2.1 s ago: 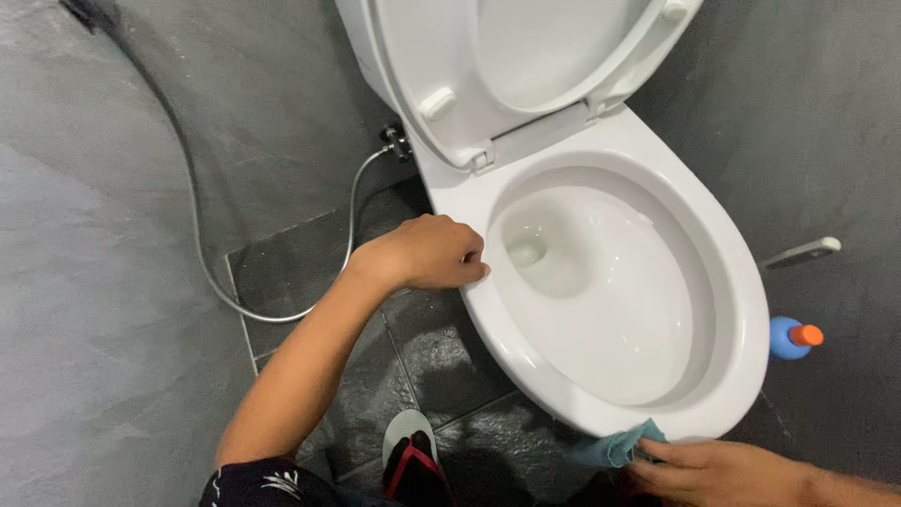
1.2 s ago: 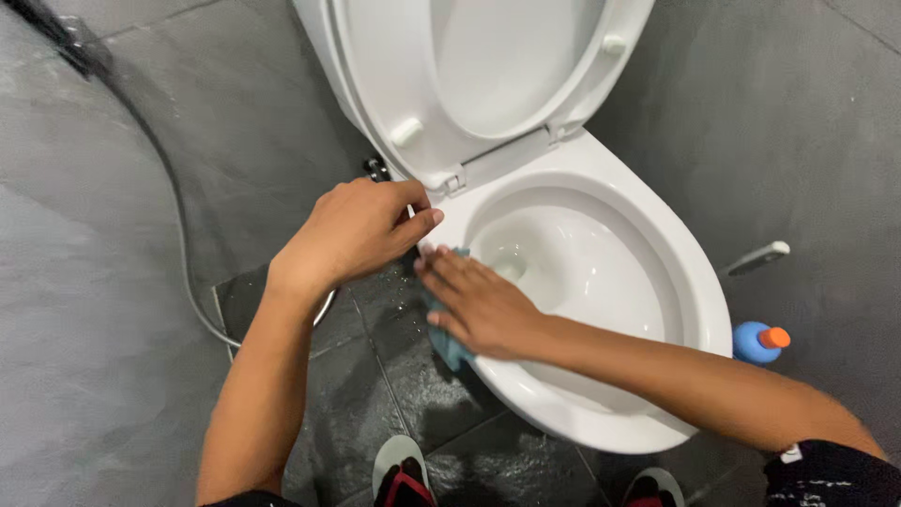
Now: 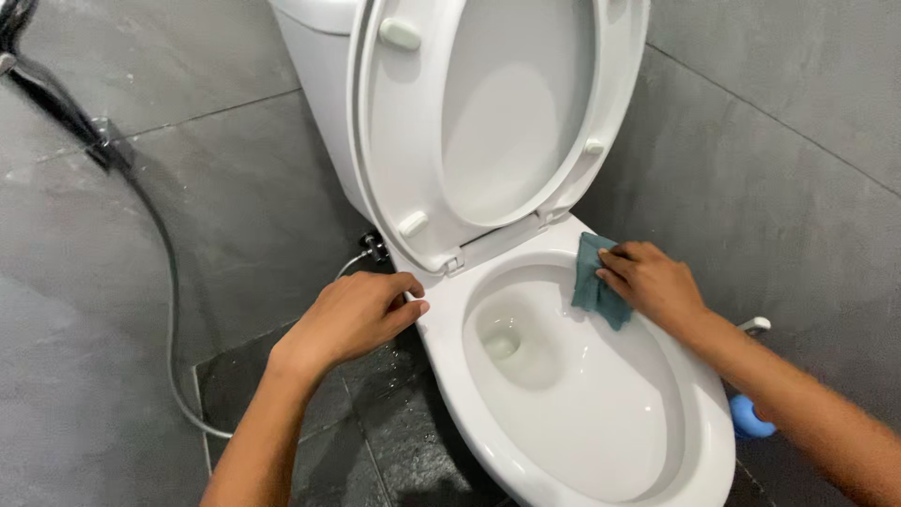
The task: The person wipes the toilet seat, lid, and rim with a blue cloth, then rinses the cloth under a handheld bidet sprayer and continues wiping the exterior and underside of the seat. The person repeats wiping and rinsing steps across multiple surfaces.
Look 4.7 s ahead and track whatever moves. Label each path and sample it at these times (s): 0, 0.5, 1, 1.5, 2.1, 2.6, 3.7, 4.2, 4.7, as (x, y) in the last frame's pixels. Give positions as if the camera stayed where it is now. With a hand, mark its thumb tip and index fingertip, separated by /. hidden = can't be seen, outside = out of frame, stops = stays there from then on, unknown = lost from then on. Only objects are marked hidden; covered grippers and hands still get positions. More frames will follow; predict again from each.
blue cloth: (597, 280) (560, 262) (673, 350) (663, 501) (686, 465) (666, 331) (451, 386) (531, 502) (677, 481)
left hand: (421, 306)/(415, 297) (442, 309)/(433, 302) (462, 321)/(449, 307) (487, 335)/(475, 316) (484, 340)/(470, 324) (480, 338)/(460, 327) (461, 357)/(428, 360) (513, 368)/(474, 363) (516, 374)/(488, 365)
right hand: (599, 274)/(602, 254) (559, 268)/(571, 232) (679, 353)/(707, 313) outside/(681, 464) (696, 463)/(664, 428) (683, 384)/(657, 370) (460, 437)/(449, 371) outside (742, 502)/(720, 506)

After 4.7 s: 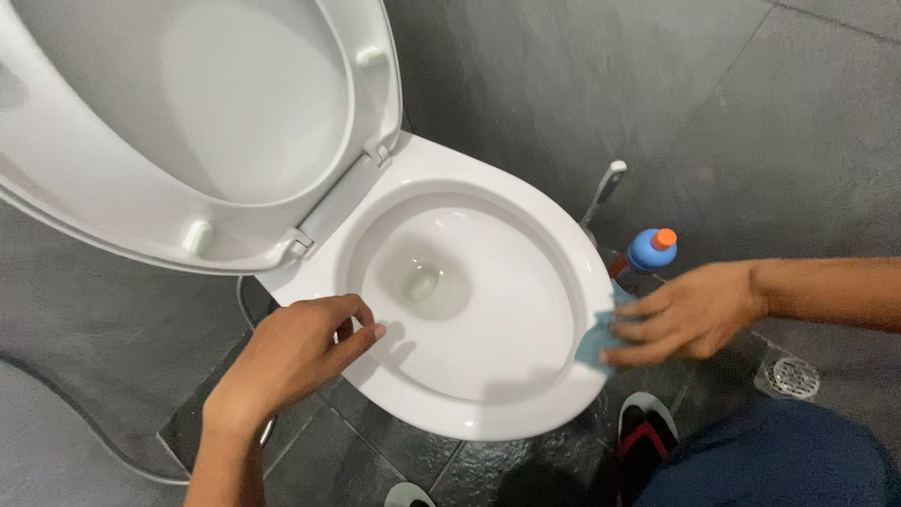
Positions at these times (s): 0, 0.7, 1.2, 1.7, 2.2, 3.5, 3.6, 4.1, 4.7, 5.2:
blue cloth: (602, 335) (506, 170) (476, 169) (624, 253) (652, 188) (699, 226) (679, 225) (645, 221) (643, 222) (656, 219)
left hand: (384, 329)/(363, 330) (363, 337)/(353, 329) (358, 341)/(352, 328) (477, 271)/(469, 266) (657, 167)/(644, 174) (660, 223)/(670, 207) (663, 207)/(661, 169) (653, 192)/(656, 169) (646, 163)/(661, 139) (645, 199)/(643, 175)
right hand: (659, 327)/(641, 340) (510, 168)/(495, 156) (477, 162)/(465, 158) (627, 231)/(609, 232) (671, 211)/(695, 154) (741, 191)/(717, 191) (731, 196)/(725, 188) (677, 237)/(677, 210) (709, 235)/(623, 230) (681, 232)/(678, 228)

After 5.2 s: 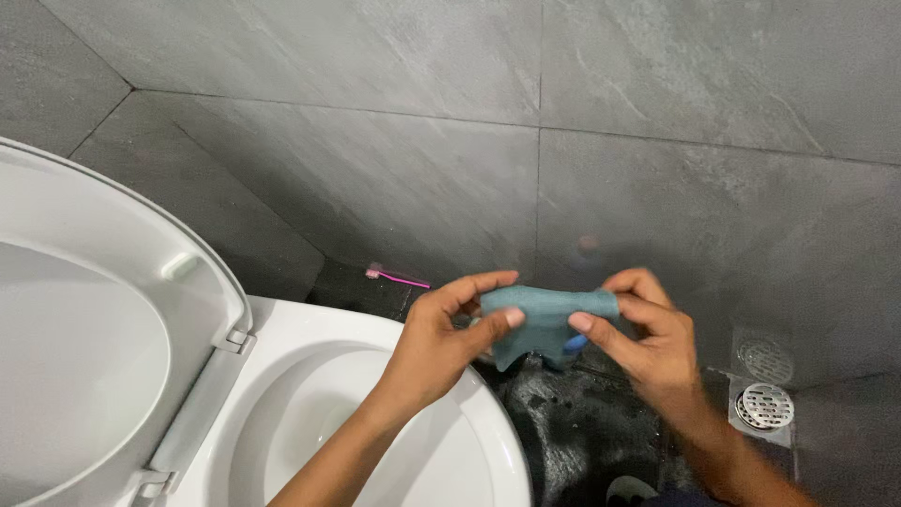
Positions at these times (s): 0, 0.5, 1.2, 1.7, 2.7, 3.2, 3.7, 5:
blue cloth: (543, 321) (563, 324) (563, 332) (552, 302) (576, 347) (643, 346) (685, 444) (625, 364)
left hand: (514, 318)/(513, 281) (515, 310)/(512, 310) (561, 336)/(562, 288) (535, 313)/(543, 314) (566, 344)/(573, 300) (642, 374)/(609, 346) (711, 439)/(701, 471) (597, 359)/(590, 362)
right hand: (577, 322)/(578, 312) (598, 303)/(590, 295) (594, 309)/(573, 295) (585, 282)/(578, 273) (615, 352)/(606, 314) (676, 349)/(676, 334) (695, 453)/(694, 397) (618, 379)/(619, 375)

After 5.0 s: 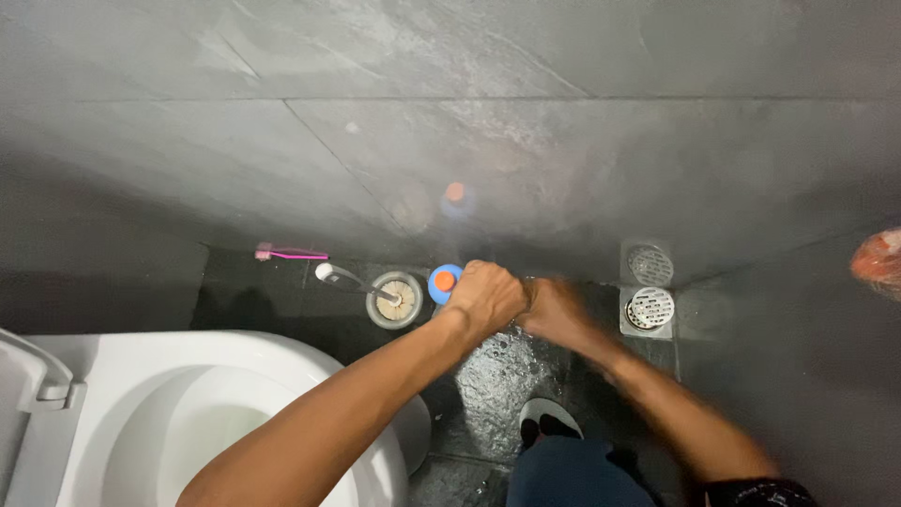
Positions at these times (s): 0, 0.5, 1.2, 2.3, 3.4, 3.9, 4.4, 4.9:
blue cloth: (527, 299) (535, 291) (517, 298) (496, 342) (479, 297) (523, 282) (518, 292) outside
left hand: (500, 301)/(494, 306) (518, 315)/(501, 285) (517, 317)/(528, 333) (512, 368)/(469, 391) (455, 287)/(441, 280) (422, 315)/(387, 230) (292, 495)/(285, 452) outside
right hand: (522, 315)/(523, 310) (533, 313)/(540, 280) (533, 318)/(543, 293) (464, 301)/(517, 317) (483, 337)/(496, 321) (523, 341)/(506, 288) (543, 291)/(526, 282) (106, 506)/(105, 466)

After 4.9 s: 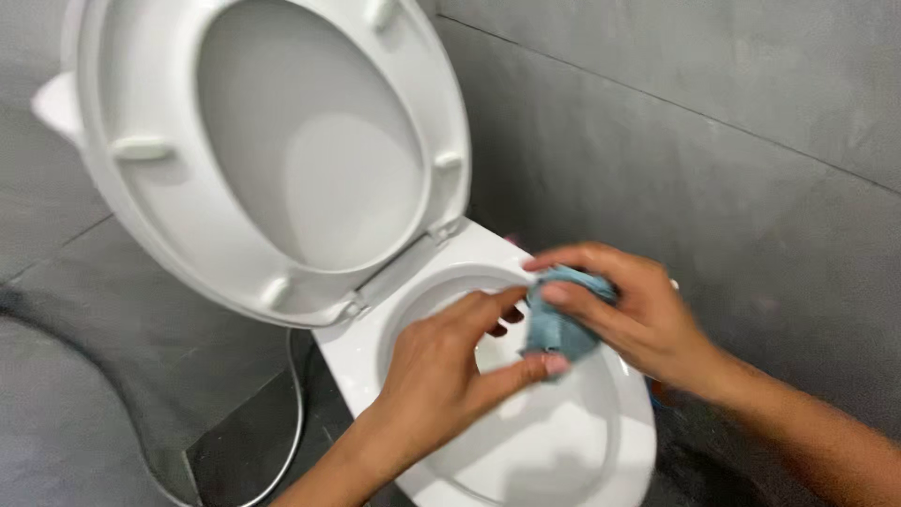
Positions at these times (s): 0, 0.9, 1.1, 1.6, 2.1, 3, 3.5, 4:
blue cloth: (563, 313) (378, 292) (379, 338) (436, 301) (453, 276) (420, 322) (427, 329) (443, 322)
left hand: (552, 370)/(528, 299) (340, 280)/(352, 256) (336, 285)/(351, 261) (384, 312)/(399, 249) (401, 295)/(345, 242) (390, 296)/(414, 294) (404, 300)/(415, 290) (396, 292)/(400, 283)
right hand: (555, 296)/(534, 274) (413, 342)/(389, 257) (411, 311)/(403, 278) (432, 294)/(428, 262) (458, 268)/(457, 239) (441, 316)/(439, 298) (446, 335)/(434, 301) (444, 298)/(435, 292)

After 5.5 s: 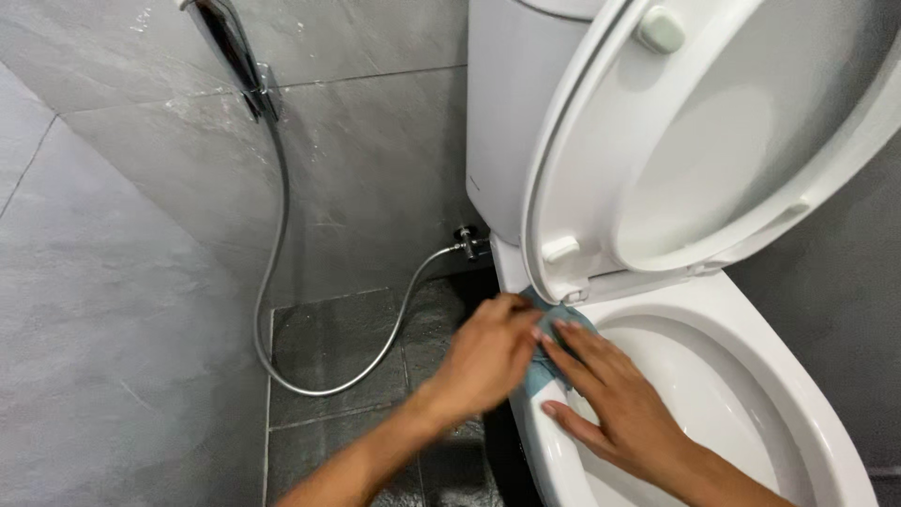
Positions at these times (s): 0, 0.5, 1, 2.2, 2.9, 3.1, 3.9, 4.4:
blue cloth: (549, 338) (548, 320) (529, 283) (535, 322) (534, 343) (525, 276) (542, 445) (545, 426)
left hand: (532, 336)/(539, 316) (542, 299)/(543, 275) (552, 296)/(546, 268) (552, 353)/(522, 297) (504, 317)/(506, 324) (499, 294)/(494, 292) (521, 360)/(503, 369) (542, 431)/(525, 425)
right hand: (546, 410)/(549, 337) (547, 407)/(545, 345) (568, 430)/(559, 373) (587, 392)/(572, 351) (530, 386)/(518, 331) (513, 347)/(504, 303) outside/(554, 495) (561, 506)/(540, 446)

